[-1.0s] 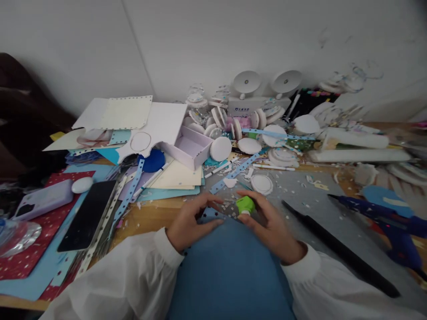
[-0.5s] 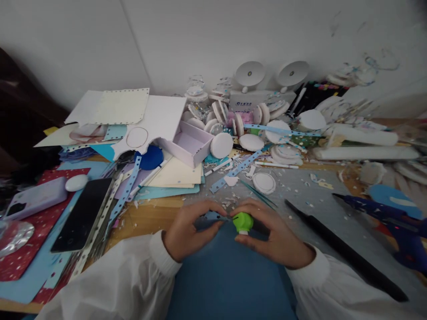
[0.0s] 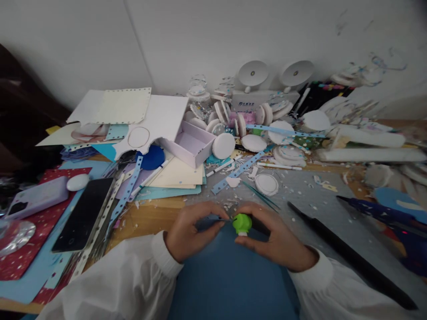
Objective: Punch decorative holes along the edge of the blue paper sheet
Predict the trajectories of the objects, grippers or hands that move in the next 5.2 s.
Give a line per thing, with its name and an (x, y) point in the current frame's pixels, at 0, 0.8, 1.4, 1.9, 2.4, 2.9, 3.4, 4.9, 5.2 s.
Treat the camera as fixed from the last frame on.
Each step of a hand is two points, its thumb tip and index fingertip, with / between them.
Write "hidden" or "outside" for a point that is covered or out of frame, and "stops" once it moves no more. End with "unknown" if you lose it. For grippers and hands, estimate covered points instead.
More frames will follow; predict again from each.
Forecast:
small green craft punch: (242, 225) (240, 229) (241, 227) (240, 226) (241, 224) (239, 225) (240, 226) (231, 226) (234, 228)
blue paper sheet with punched edges: (236, 276) (236, 277) (235, 278) (234, 275) (235, 277) (235, 276) (235, 276) (228, 270) (230, 270)
left hand: (224, 223)/(229, 221) (227, 223)/(231, 225) (226, 223)/(230, 225) (227, 223)/(233, 225) (229, 222)/(234, 221) (248, 255)/(231, 220) (249, 247)/(239, 226) (219, 226)/(225, 220) (217, 228)/(230, 220)
right hand: (236, 238)/(235, 219) (232, 245)/(229, 218) (233, 243)/(233, 221) (233, 243)/(231, 220) (235, 234)/(234, 221) (235, 232)/(233, 221) (241, 231)/(235, 222) (224, 235)/(224, 217) (229, 230)/(234, 222)

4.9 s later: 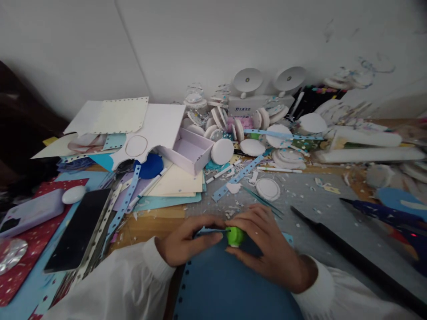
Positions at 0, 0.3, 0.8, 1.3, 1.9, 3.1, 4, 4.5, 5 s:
small green craft punch: (235, 236) (238, 238) (237, 247) (235, 248) (234, 247) (228, 230) stops
blue paper sheet with punched edges: (234, 284) (235, 285) (237, 291) stops
left hand: (222, 236)/(228, 229) (220, 239)/(233, 230) (238, 281)/(241, 238) (235, 256)/(239, 240) (236, 256)/(238, 240) (106, 209)/(76, 202) (102, 215)/(73, 202) (104, 215)/(73, 205) (105, 216)/(68, 206)
right hand: (228, 246)/(226, 227) (233, 241)/(237, 231) (236, 245)/(239, 243) (229, 249)/(232, 244) (226, 255)/(230, 243) (227, 237)/(224, 225) stops

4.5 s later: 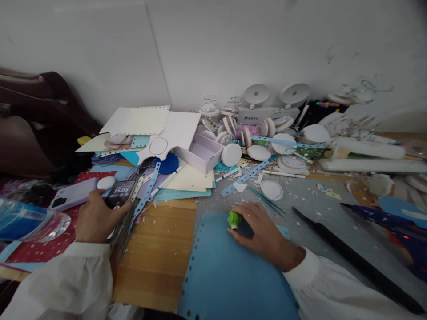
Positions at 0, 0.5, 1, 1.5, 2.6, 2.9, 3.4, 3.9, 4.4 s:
small green craft punch: (234, 220) (234, 219) (235, 219) (242, 217) (246, 225) (245, 229) (245, 231) (244, 229) (246, 223)
blue paper sheet with punched edges: (239, 268) (239, 268) (239, 268) (238, 264) (237, 273) (243, 283) (243, 283) (243, 283) (242, 265)
left hand: (131, 200)/(108, 189) (132, 200)/(104, 190) (192, 199)/(191, 190) (227, 220)/(229, 226) (227, 227)/(234, 219) (252, 249)/(238, 220) (249, 242)/(239, 225) (248, 241)/(238, 224) (219, 219)/(239, 208)
right hand: (232, 227)/(230, 215) (232, 227)/(230, 215) (234, 227)/(231, 213) (239, 226)/(239, 210) (241, 232)/(241, 223) (238, 234)/(240, 228) (245, 233)/(246, 232) (246, 233)/(243, 228) (241, 229)/(242, 218)

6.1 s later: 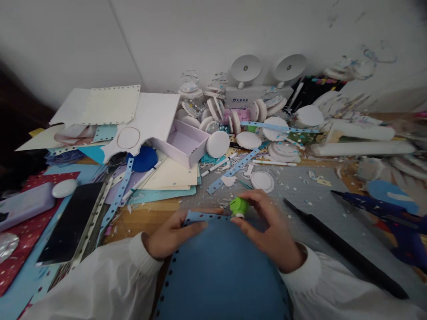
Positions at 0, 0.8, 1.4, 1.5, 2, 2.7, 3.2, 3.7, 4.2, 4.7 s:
small green craft punch: (239, 207) (234, 211) (234, 212) (234, 212) (233, 216) (232, 226) (233, 229) (235, 226) (236, 227) (234, 231)
blue paper sheet with punched edges: (223, 269) (217, 266) (216, 267) (215, 267) (215, 267) (210, 294) (210, 301) (220, 297) outside outside
left hand: (209, 226)/(220, 211) (204, 218)/(218, 209) (203, 219)/(218, 212) (203, 219)/(218, 212) (203, 216)/(217, 210) (204, 226)/(220, 219) (204, 228)/(217, 216) (201, 229)/(211, 206) (245, 244)/(229, 221) (239, 246)/(224, 225)
right hand: (235, 216)/(238, 199) (233, 222)/(230, 201) (234, 222)/(230, 201) (233, 223)/(229, 202) (233, 226)/(227, 206) (229, 243)/(222, 217) (226, 243)/(227, 228) (229, 236)/(229, 225) (235, 233)/(236, 230) (237, 237)/(235, 235)

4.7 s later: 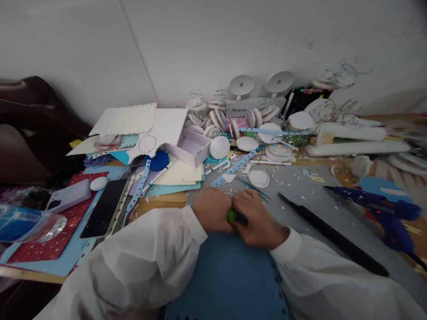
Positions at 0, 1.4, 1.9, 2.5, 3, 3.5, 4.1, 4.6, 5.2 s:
small green craft punch: (232, 216) (227, 212) (227, 209) (227, 208) (229, 211) (231, 210) (233, 216) stops
blue paper sheet with punched edges: (230, 265) (230, 265) (209, 250) (212, 250) (211, 252) (213, 257) stops
left hand: (235, 228)/(224, 213) (216, 221)/(216, 213) (202, 209)/(205, 210) (203, 207)/(206, 211) (203, 207)/(211, 212) (232, 227)/(224, 207) (236, 223)/(225, 210) stops
right hand: (234, 221)/(232, 219) (225, 220)/(225, 208) (225, 218)/(223, 203) (223, 218)/(226, 203) (224, 219)/(226, 210) (228, 217)/(228, 210) (229, 220)/(229, 215) stops

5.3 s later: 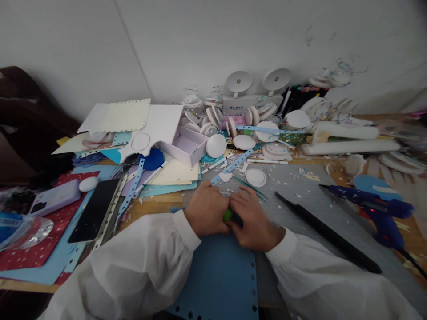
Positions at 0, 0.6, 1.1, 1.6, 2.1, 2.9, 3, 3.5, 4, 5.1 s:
small green craft punch: (228, 215) (226, 211) (224, 211) (221, 219) (220, 215) (219, 213) (219, 211) (227, 206) stops
blue paper sheet with punched edges: (211, 261) (211, 261) (211, 261) (211, 261) (211, 261) (211, 261) (211, 261) (206, 253) stops
left hand: (232, 224)/(223, 211) (227, 222)/(219, 207) (212, 218)/(214, 209) (226, 224)/(221, 211) (223, 220)/(221, 208) (226, 219)/(217, 211) (225, 217)/(216, 211) (208, 206)/(213, 208) stops
right hand: (228, 220)/(226, 215) (223, 216)/(224, 210) (219, 217)/(220, 206) (220, 221)/(220, 213) (234, 199)/(227, 199) (223, 221)/(211, 206) (220, 220)/(212, 206) (227, 215)/(218, 196) (225, 217)/(220, 199) (224, 216)/(220, 199)

